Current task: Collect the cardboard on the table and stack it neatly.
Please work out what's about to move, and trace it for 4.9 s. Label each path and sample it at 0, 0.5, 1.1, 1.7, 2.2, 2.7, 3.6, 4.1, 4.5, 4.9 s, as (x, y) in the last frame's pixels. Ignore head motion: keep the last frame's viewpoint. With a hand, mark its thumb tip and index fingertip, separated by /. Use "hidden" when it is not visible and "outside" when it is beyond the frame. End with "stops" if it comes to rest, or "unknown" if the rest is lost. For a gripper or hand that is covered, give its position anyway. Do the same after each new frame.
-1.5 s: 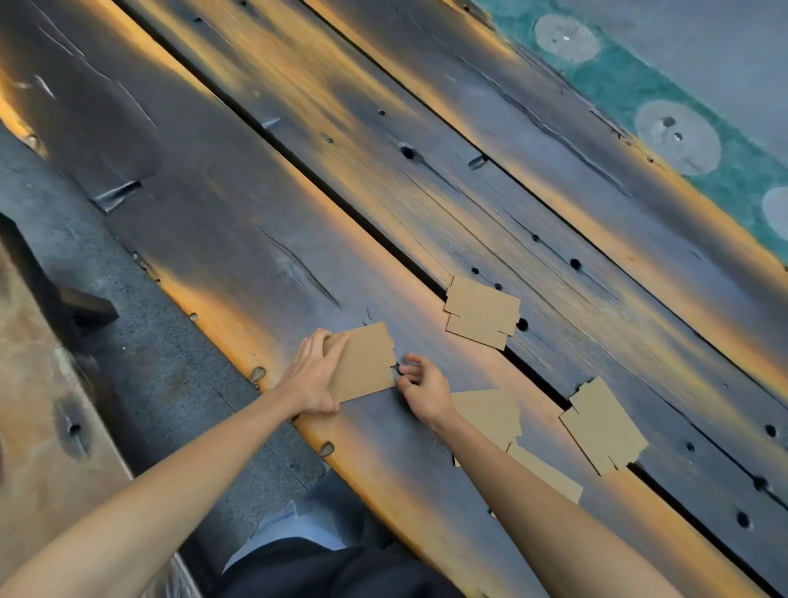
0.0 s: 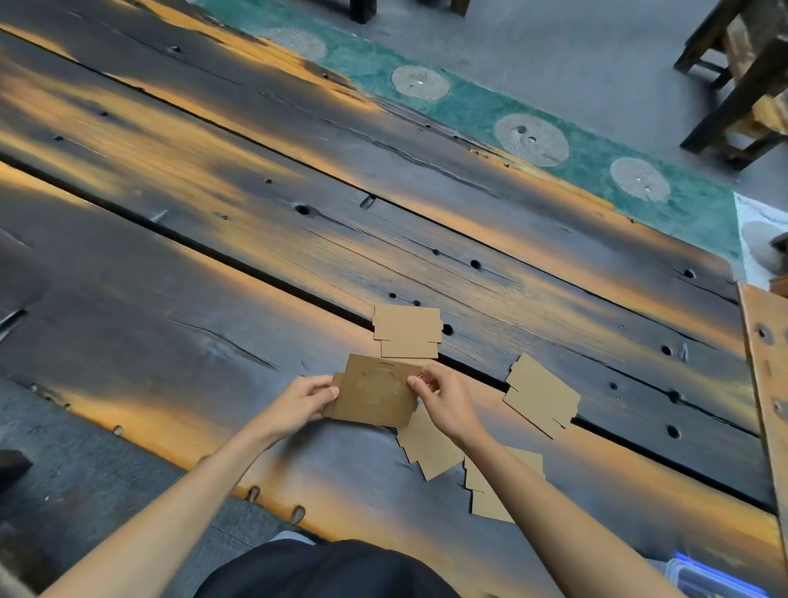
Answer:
flat brown cardboard piece: (373, 392) (367, 374) (360, 352) (351, 341) (329, 321) (348, 337) hidden hidden hidden hidden
flat brown cardboard piece: (408, 332) (408, 332) (407, 330) (409, 329) (430, 311) (402, 342) (393, 378) (399, 388) (382, 393) (360, 391)
left hand: (336, 389)/(353, 387) (326, 372)/(335, 373) (325, 351)/(333, 352) (316, 344)/(325, 341) (292, 325)/(301, 322) (326, 340)/(332, 334) (358, 381)/(362, 360) (364, 391)/(367, 374) (359, 390)/(361, 377) (337, 393)/(339, 380)
right hand: (411, 378)/(415, 388) (407, 358)/(402, 366) (446, 357)/(425, 329) (441, 351)/(425, 333) (466, 310)/(459, 303) (447, 315)/(434, 314) (436, 351)/(431, 350) (436, 357)/(430, 350) (443, 368)/(439, 360) (428, 432)/(457, 382)

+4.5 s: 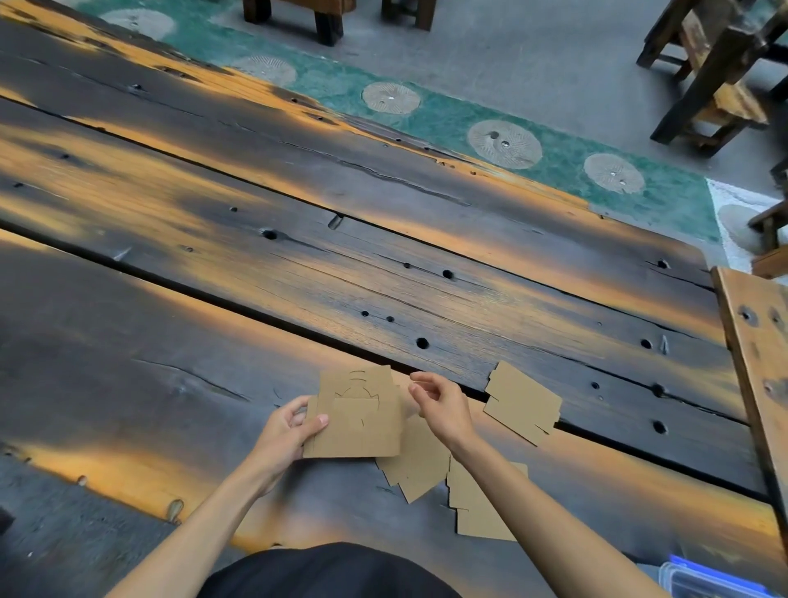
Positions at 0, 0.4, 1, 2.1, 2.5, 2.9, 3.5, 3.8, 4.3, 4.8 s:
flat brown cardboard piece: (353, 417) (334, 417) (327, 434) (340, 440) hidden hidden hidden hidden hidden hidden
flat brown cardboard piece: (416, 460) (416, 460) (406, 458) (365, 391) (354, 415) (362, 423) (388, 434) (393, 452) (391, 451) (397, 448)
flat brown cardboard piece: (484, 501) (484, 501) (484, 501) (484, 501) (484, 501) (484, 501) (484, 501) (476, 513) (489, 500) (433, 413)
left hand: (327, 417)/(330, 403) (306, 422)/(309, 408) (301, 441)/(303, 427) (307, 430)/(318, 421) (311, 422)/(327, 410) (331, 431)/(337, 414) (362, 448)/(365, 424) (372, 465)/(373, 441) (370, 464)/(370, 441) (381, 444)/(386, 425)
right hand: (414, 385)/(410, 377) (404, 453)/(434, 397) (404, 454)/(444, 400) (414, 414)/(407, 408) (412, 437)/(402, 438) (420, 447)/(409, 446) (501, 487)/(489, 464) (492, 552)/(482, 466) (508, 495)/(505, 482) (450, 439)/(431, 418)

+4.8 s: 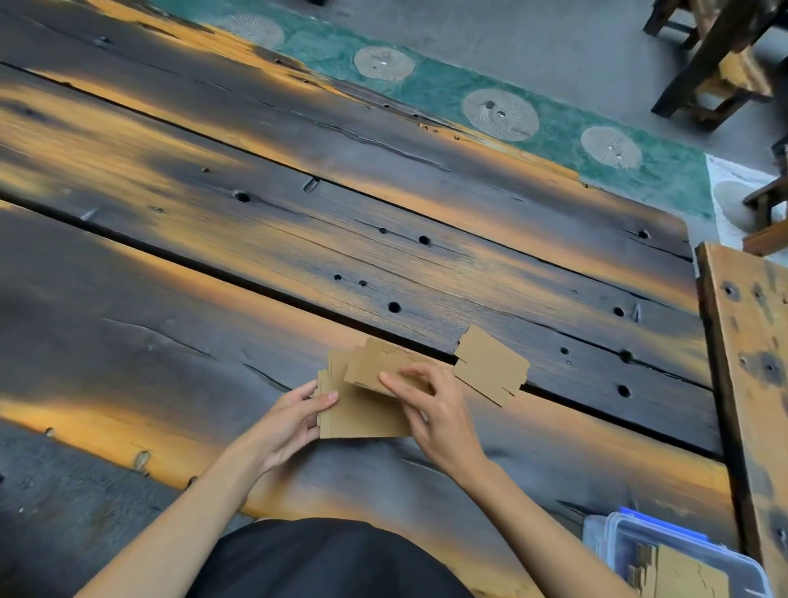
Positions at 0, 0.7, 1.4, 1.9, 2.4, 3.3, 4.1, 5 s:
flat brown cardboard piece: (393, 369) (351, 385) (380, 388) (405, 384) (412, 382) (431, 382) hidden hidden
flat brown cardboard piece: (491, 365) (491, 365) (491, 365) (491, 365) (488, 367) (482, 356) (469, 414) (671, 572)
left hand: (339, 397)/(347, 381) (311, 372)/(341, 373) (352, 396)/(363, 380) (375, 393)/(386, 378) (384, 388)/(393, 374) (404, 376)/(413, 368) (437, 423)/(445, 416) (637, 576)/(636, 557)
right hand: (405, 392)/(386, 371) (359, 419)/(339, 390) (374, 436)/(353, 404) (476, 401)/(467, 382) (511, 379)/(535, 378) (531, 392)/(525, 373) (534, 452)/(519, 440) outside/(720, 576)

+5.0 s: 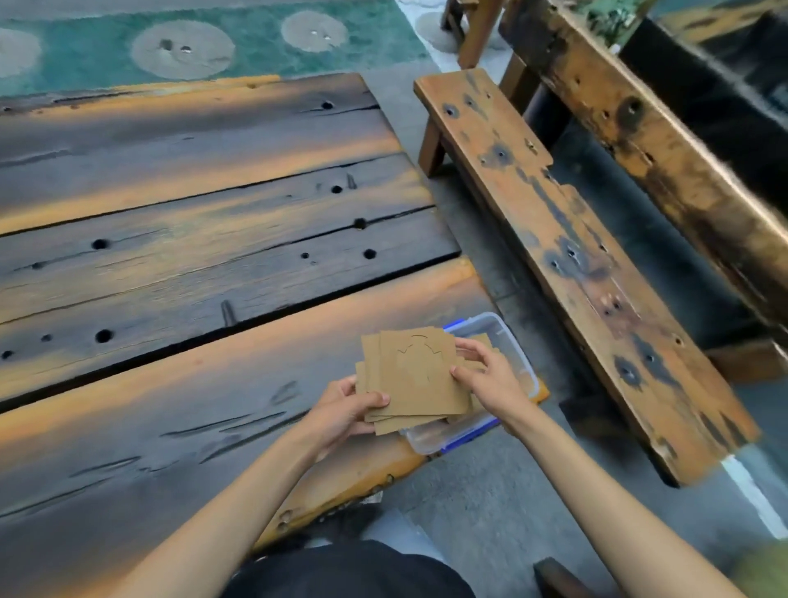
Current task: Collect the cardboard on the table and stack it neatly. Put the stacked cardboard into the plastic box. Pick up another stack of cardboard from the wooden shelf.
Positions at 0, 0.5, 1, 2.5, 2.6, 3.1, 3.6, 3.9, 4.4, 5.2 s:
flat brown cardboard piece: (421, 372) (470, 371) (465, 377) (472, 383) (472, 383) (472, 383) hidden hidden hidden hidden
left hand: (387, 401)/(388, 385) (447, 393)/(441, 391) (451, 397)/(439, 404) (549, 560)/(593, 503) (564, 577)/(617, 532) outside outside unknown
right hand: (455, 372)/(451, 347) (506, 364)/(498, 339) (502, 371)/(497, 350) outside outside outside unknown

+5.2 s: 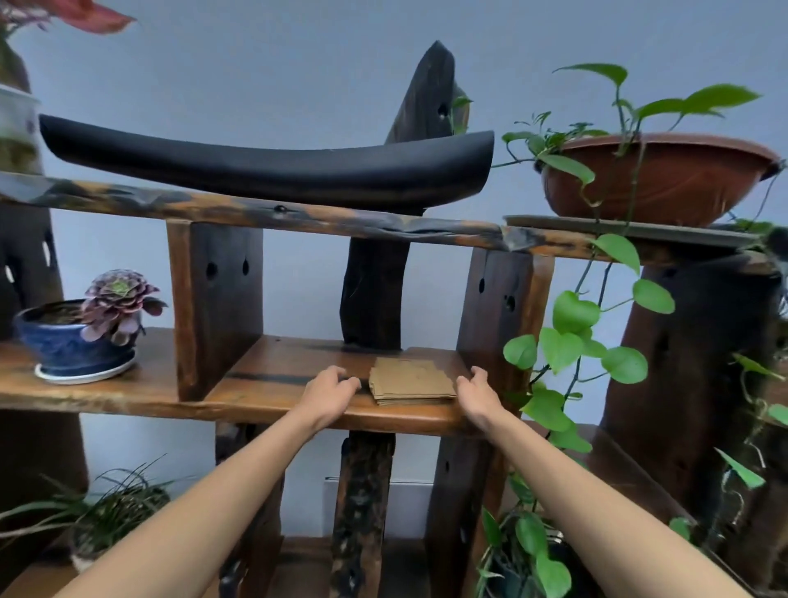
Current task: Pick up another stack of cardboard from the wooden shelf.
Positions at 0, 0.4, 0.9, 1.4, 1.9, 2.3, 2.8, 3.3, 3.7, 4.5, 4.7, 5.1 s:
stack of brown cardboard: (411, 380) (413, 380) (410, 379) (412, 374) (416, 370) (409, 383) (398, 419) (392, 455) (360, 514) outside outside outside
left hand: (356, 383)/(347, 377) (368, 372)/(369, 381) (375, 379)/(370, 381) (383, 382)/(376, 385) (387, 378)/(389, 381) (374, 398)/(375, 396) (359, 423)/(360, 425) (345, 457)/(351, 457) (302, 536)/(311, 531) outside outside outside
right hand: (465, 381)/(474, 371) (462, 384)/(454, 389) (452, 378)/(460, 386) (451, 381)/(459, 384) (457, 389)/(456, 390) (453, 382)/(444, 393) (444, 425)/(436, 434) (445, 457)/(434, 465) (418, 505)/(409, 513) outside outside outside

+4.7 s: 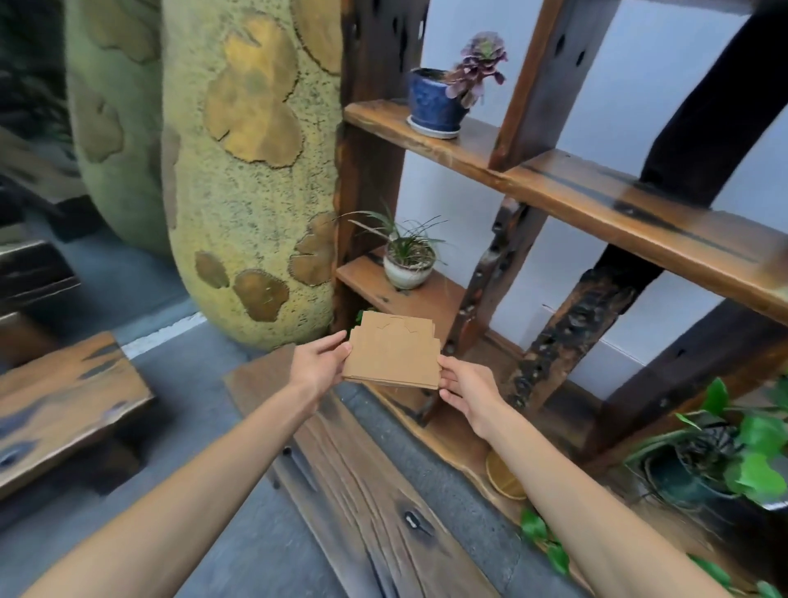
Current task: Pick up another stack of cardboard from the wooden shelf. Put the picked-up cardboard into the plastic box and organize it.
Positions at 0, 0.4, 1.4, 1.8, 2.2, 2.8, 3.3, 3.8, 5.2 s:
stack of brown cardboard: (393, 350) (306, 384) outside outside outside outside outside outside outside
left hand: (347, 348)/(345, 337) (256, 391)/(262, 385) outside outside outside outside outside outside outside
right hand: (438, 359)/(432, 367) (354, 384)/(350, 392) (60, 522)/(43, 537) outside outside outside outside outside outside

